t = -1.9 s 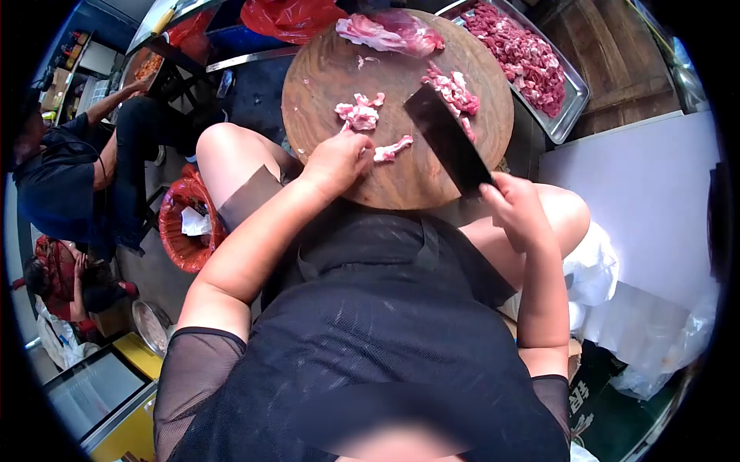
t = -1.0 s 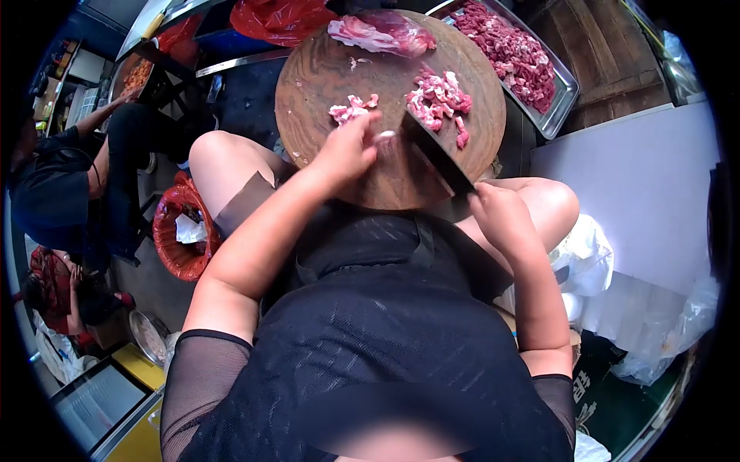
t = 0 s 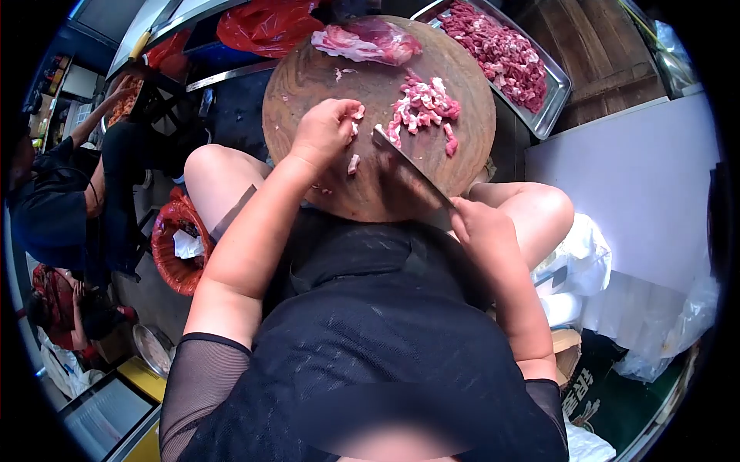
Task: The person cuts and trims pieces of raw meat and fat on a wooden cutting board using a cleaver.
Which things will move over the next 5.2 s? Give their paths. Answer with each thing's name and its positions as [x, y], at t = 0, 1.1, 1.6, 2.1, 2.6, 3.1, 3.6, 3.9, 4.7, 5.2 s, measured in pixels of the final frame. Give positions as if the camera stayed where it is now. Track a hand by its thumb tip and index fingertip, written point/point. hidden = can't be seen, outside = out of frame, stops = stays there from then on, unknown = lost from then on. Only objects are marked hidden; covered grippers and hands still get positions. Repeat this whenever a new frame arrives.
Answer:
cleaver with wooden handle: [414, 173] [464, 150] [461, 115] [444, 92] [463, 146] [420, 168] [350, 127] [427, 92] [419, 98] [459, 73]
handful of fatty meat pieces: [354, 119] [344, 133] [352, 125] [364, 126] [381, 145] [386, 144] [338, 117] [331, 107] outside outside
left hand: [349, 117]/[355, 104] [389, 86]/[389, 89] [353, 140]/[346, 113] [335, 121]/[339, 104] [357, 115]/[359, 100] [381, 148]/[364, 118] [314, 95]/[320, 88] [294, 80]/[320, 77] unknown
right hand: [456, 213]/[457, 205] [485, 197]/[485, 199] [481, 154]/[482, 156] [474, 129]/[475, 122] [479, 186]/[484, 203] [425, 199]/[427, 209] [370, 183]/[375, 183] [449, 148]/[445, 153] [450, 128]/[450, 137] [477, 114]/[478, 122]

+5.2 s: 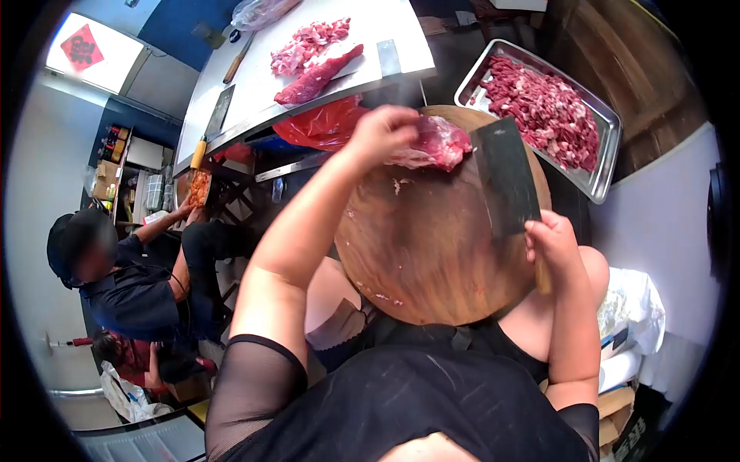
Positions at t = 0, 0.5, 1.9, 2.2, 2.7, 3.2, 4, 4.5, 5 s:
cleaver with wooden handle: [508, 180] [520, 174] [530, 185] [516, 185] [493, 219] [456, 241] [439, 230] [422, 184] [403, 207]
large slab of raw meat: [430, 143] [430, 146] [430, 201] [436, 203] [432, 204] [417, 206] [409, 199] [406, 210] [435, 211]
left hand: [406, 133]/[409, 115] [410, 166]/[405, 158] [383, 181]/[374, 155] [409, 231]/[416, 207] [407, 231]/[405, 229] [405, 243]/[403, 240] [411, 240]/[408, 235] [389, 245]/[385, 239] [395, 253]/[389, 249]
right hand: [527, 224]/[529, 233] [531, 213]/[534, 222] [539, 218]/[540, 227] [529, 221]/[532, 229] [514, 269]/[512, 267] [465, 286]/[465, 287] [451, 273]/[452, 276] [438, 229]/[437, 231] [424, 252]/[424, 246]

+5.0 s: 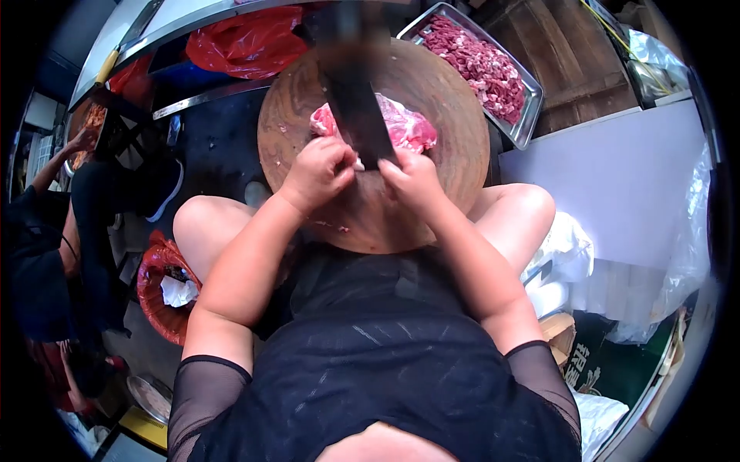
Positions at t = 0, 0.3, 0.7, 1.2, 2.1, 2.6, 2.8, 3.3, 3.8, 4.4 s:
cleaver with wooden handle: [360, 115] [397, 91] [388, 130] [366, 140] [365, 127] [346, 141] [340, 147] [310, 131] [431, 148] [421, 188]
large slab of raw meat: [390, 125] [359, 122] [359, 125] [389, 125] [395, 126] [382, 123] [375, 123] [381, 115] stops
strip of trimmed fat: [357, 164] [337, 158] [336, 159] [335, 158] [334, 153] [335, 153] [334, 158] [335, 160] [340, 164] [373, 191]
left hand: [351, 163]/[346, 158] [319, 127]/[315, 116] [330, 127]/[323, 117] [326, 137]/[313, 139] [324, 129]/[315, 119] [319, 138]/[314, 141] [316, 144]/[314, 148] [318, 154]/[314, 148] [318, 153]/[330, 151] [364, 196]/[364, 187]
right hand: [382, 164]/[379, 160] [406, 145]/[402, 146] [412, 181]/[406, 174] [402, 187]/[396, 175] [397, 178]/[394, 165] [395, 180]/[389, 163] [392, 172]/[387, 160] [359, 153]/[364, 153] [467, 181]/[466, 178] [455, 222]/[451, 211]

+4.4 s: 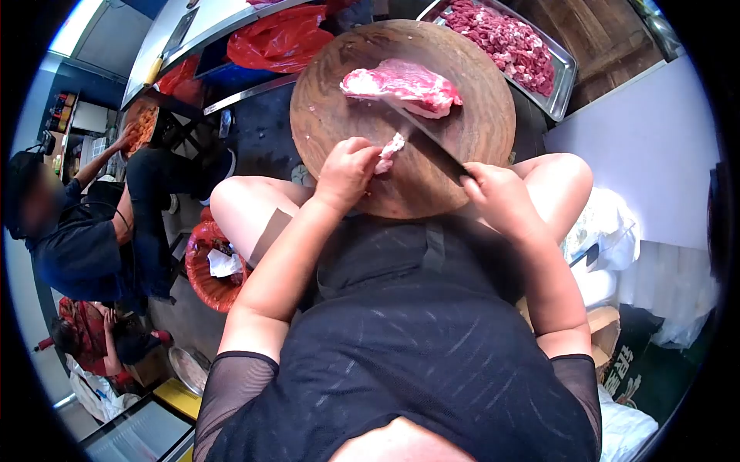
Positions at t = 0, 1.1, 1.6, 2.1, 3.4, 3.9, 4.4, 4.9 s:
cleaver with wooden handle: [430, 146] [383, 151] [388, 153] [353, 128] [376, 173] [381, 139] [359, 163] [370, 168]
strip of trimmed fat: [388, 154] [386, 147] [384, 160] [383, 160] [379, 158] [367, 164] [367, 153] [365, 168]
left hand: [380, 159]/[379, 150] [385, 167]/[386, 152] [376, 168]/[383, 157] [380, 166]/[383, 156] [364, 179]/[376, 165] [366, 172]/[361, 155] [367, 174]/[373, 166] [359, 175]/[354, 170]
right hand: [467, 178]/[464, 168] [429, 183]/[433, 182] [434, 188]/[434, 176] [400, 151]/[403, 154] [427, 200]/[429, 200] [423, 176]/[424, 167] [403, 185]/[404, 187] [417, 194]/[419, 191]

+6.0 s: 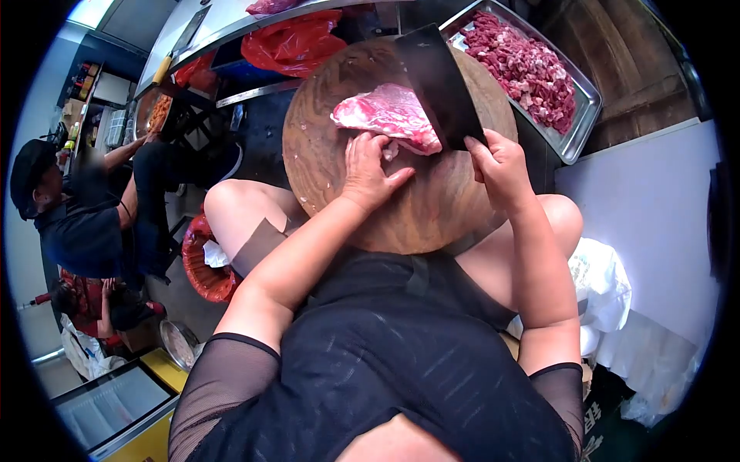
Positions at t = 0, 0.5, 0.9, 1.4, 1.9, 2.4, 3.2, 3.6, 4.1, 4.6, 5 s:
cleaver with wooden handle: [441, 90] [439, 94] [460, 93] [453, 84] [499, 75] [518, 72] [488, 87] [510, 81] [508, 84] [439, 121] [440, 125]
large slab of raw meat: [390, 117] [390, 117] [390, 117] [390, 117] [409, 120] [428, 106] [392, 130] [418, 134] [390, 133] [383, 125] [375, 130]
strip of trimmed fat: [388, 150] [346, 127] [308, 108] hidden hidden hidden hidden hidden hidden hidden hidden
left hand: [408, 170]/[388, 138] [369, 157]/[363, 155] [294, 78]/[306, 90] outside [385, 147]/[401, 105] [417, 82]/[435, 83] [379, 126]/[353, 95] [391, 153]/[399, 136] [370, 100]/[367, 87] [388, 148]/[384, 141] [393, 162]/[385, 149]
right hand: [468, 141]/[466, 148] [463, 139]/[466, 149] [474, 134]/[478, 145] [470, 122]/[472, 133] [503, 114]/[505, 126] [516, 111]/[517, 121] [493, 126]/[498, 138] [513, 119]/[515, 131] [511, 123]/[514, 134] [463, 158]/[466, 163] [462, 162]/[467, 168]

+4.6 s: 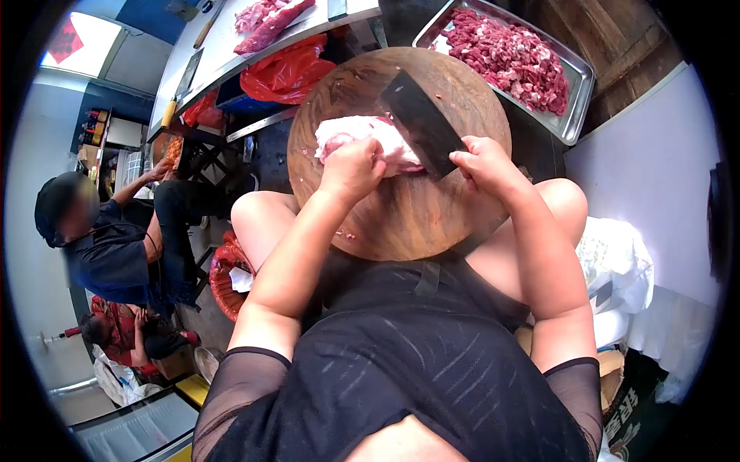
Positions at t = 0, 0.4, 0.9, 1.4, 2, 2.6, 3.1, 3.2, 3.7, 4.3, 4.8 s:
cleaver with wooden handle: [424, 126] [425, 129] [420, 138] [414, 188] [363, 106] [361, 142] [397, 148] [398, 175] [381, 169] [444, 159] [418, 151]
large slab of raw meat: [372, 139] [364, 145] [359, 146] [355, 144] [347, 150] [339, 150] [349, 151] [344, 151] [349, 151] [360, 147] [358, 145]
left hand: [380, 160]/[375, 154] [386, 173]/[376, 161] [375, 163]/[365, 162] [377, 175]/[371, 175] [360, 178]/[366, 172] [362, 181]/[364, 177] [339, 179]/[342, 176] [344, 182]/[348, 180] [324, 154]/[331, 133] [354, 154]/[353, 145] [363, 166]/[358, 165]
right hand: [453, 157]/[458, 161] [452, 161]/[458, 166] [447, 165]/[455, 172] [443, 233]/[448, 230] [382, 136]/[393, 136] [387, 185]/[394, 179] [417, 195]/[422, 202] [422, 225]/[428, 229] [411, 212]/[419, 210] [459, 205]/[465, 217] [437, 192]/[447, 192]

